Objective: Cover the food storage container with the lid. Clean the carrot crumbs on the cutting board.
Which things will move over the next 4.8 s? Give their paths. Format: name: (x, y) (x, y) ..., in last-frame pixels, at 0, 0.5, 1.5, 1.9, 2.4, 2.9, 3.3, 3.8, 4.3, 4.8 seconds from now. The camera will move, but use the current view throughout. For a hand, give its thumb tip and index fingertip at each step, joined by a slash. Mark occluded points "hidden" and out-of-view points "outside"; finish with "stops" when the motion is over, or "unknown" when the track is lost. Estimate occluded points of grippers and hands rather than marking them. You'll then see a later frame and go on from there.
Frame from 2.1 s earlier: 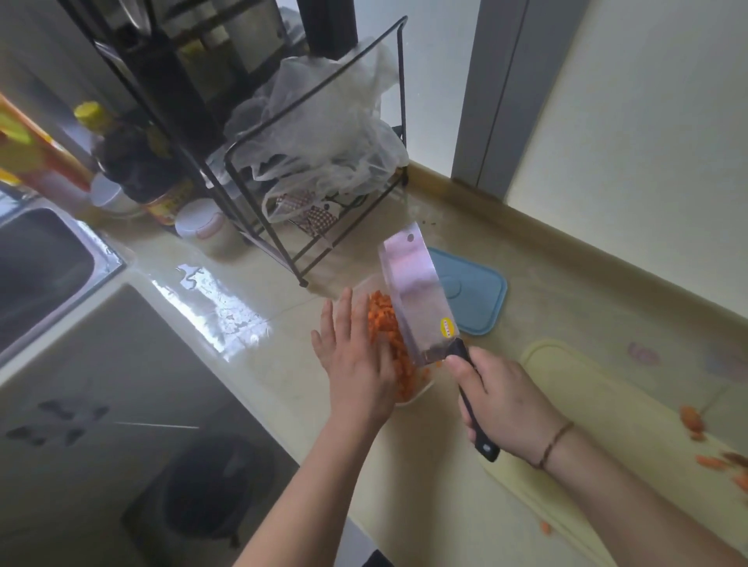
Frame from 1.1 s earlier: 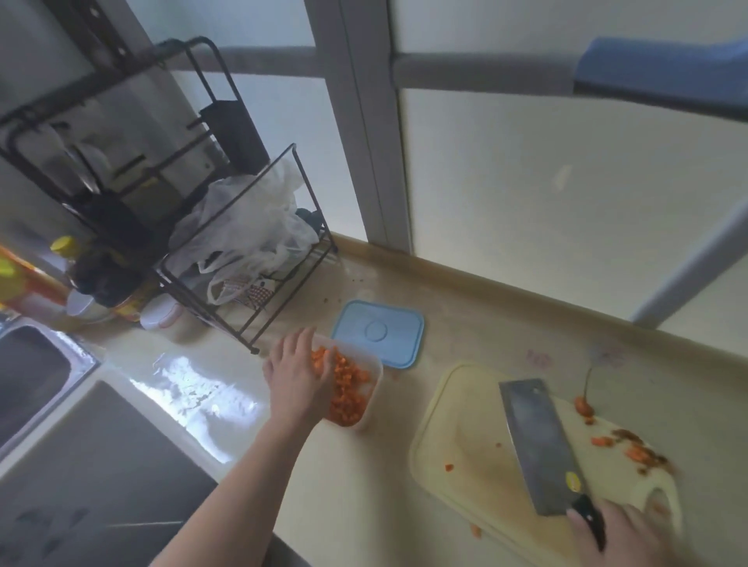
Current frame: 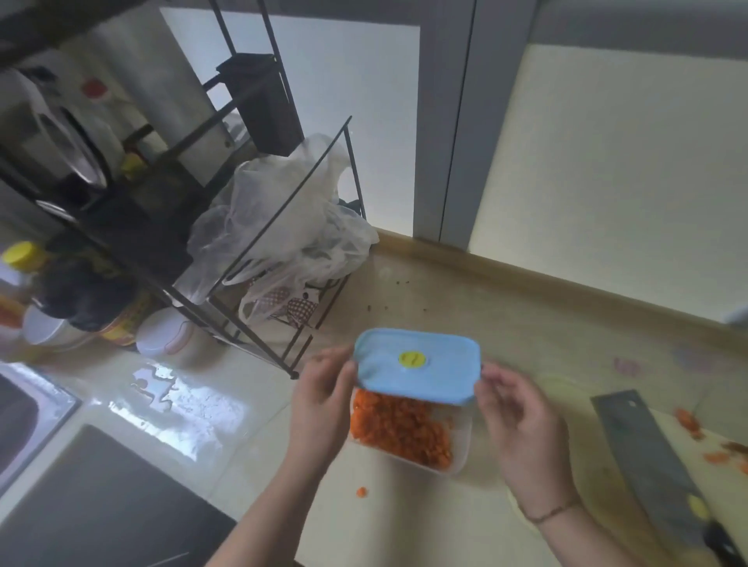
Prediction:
cleaver with black handle: (664, 482) (664, 482) (664, 482) (664, 482) (666, 487) outside outside stops
blue container lid: (416, 364) (403, 411) (405, 407) (406, 401) (413, 396) stops
carrot end with thin root: (686, 420) (686, 420) (686, 420) (686, 420) (686, 420) (686, 420) (689, 421) (680, 432) (676, 453) (676, 453)
left hand: (350, 360)/(361, 351) (347, 398)/(348, 381) (408, 400)/(383, 348) (405, 394)/(382, 350) (466, 408)/(458, 372) (622, 441)/(611, 415) (696, 434)/(692, 390) (691, 436)/(691, 398) (648, 474)/(667, 438) (377, 504)/(366, 478)
right hand: (480, 388)/(478, 379) (454, 435)/(474, 423) (423, 394)/(445, 367) (412, 399)/(438, 357) outside outside outside outside (734, 513)/(732, 510) outside

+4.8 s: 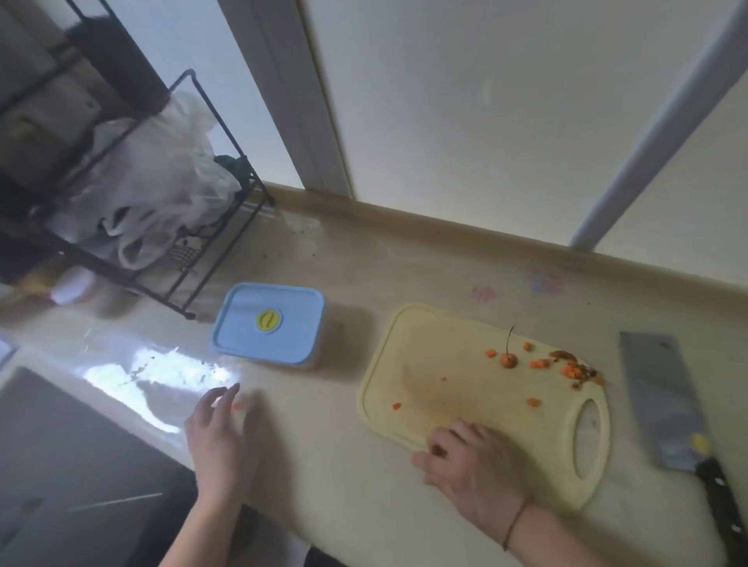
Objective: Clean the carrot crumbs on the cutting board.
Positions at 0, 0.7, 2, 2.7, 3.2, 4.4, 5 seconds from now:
pale yellow cutting board: (482, 403) (482, 403) (477, 418) (350, 479) outside (157, 547) (174, 535)
pile of carrot scraps: (568, 367) (568, 367) (568, 367) (568, 367) (568, 367) (153, 507) hidden
left hand: (248, 416)/(241, 396) (403, 391)/(406, 387) (352, 383)/(348, 361) (195, 493)/(197, 474) outside (189, 503)/(177, 475) (175, 540)/(160, 536)
right hand: (428, 491)/(425, 468) (479, 424)/(478, 429) (593, 426)/(584, 400) (462, 452)/(445, 430) (244, 520)/(232, 500) (183, 511)/(172, 504) (188, 516)/(176, 513)

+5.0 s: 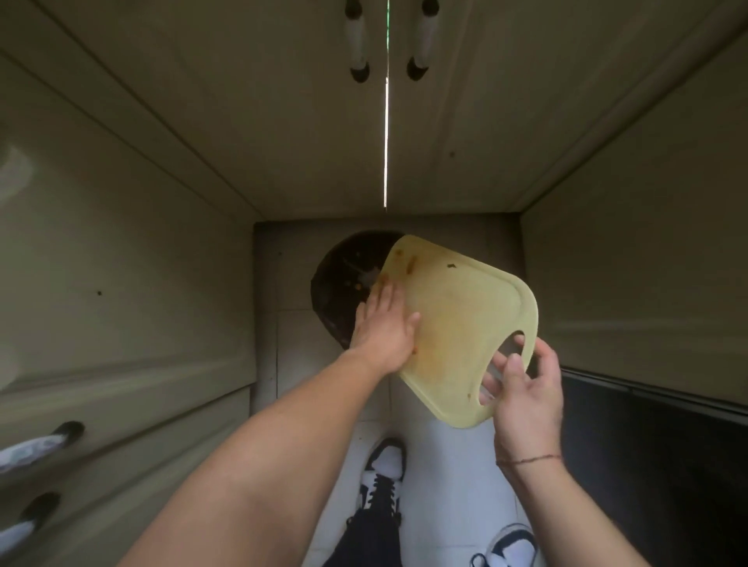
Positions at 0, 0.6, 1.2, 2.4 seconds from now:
pale yellow cutting board: (451, 327) (474, 353) (460, 342) hidden
left hand: (416, 311)/(398, 278) (470, 332)/(464, 283) (467, 376)/(478, 309) unknown
right hand: (514, 354)/(513, 333) (543, 390)/(544, 364) (526, 371)/(527, 345) unknown

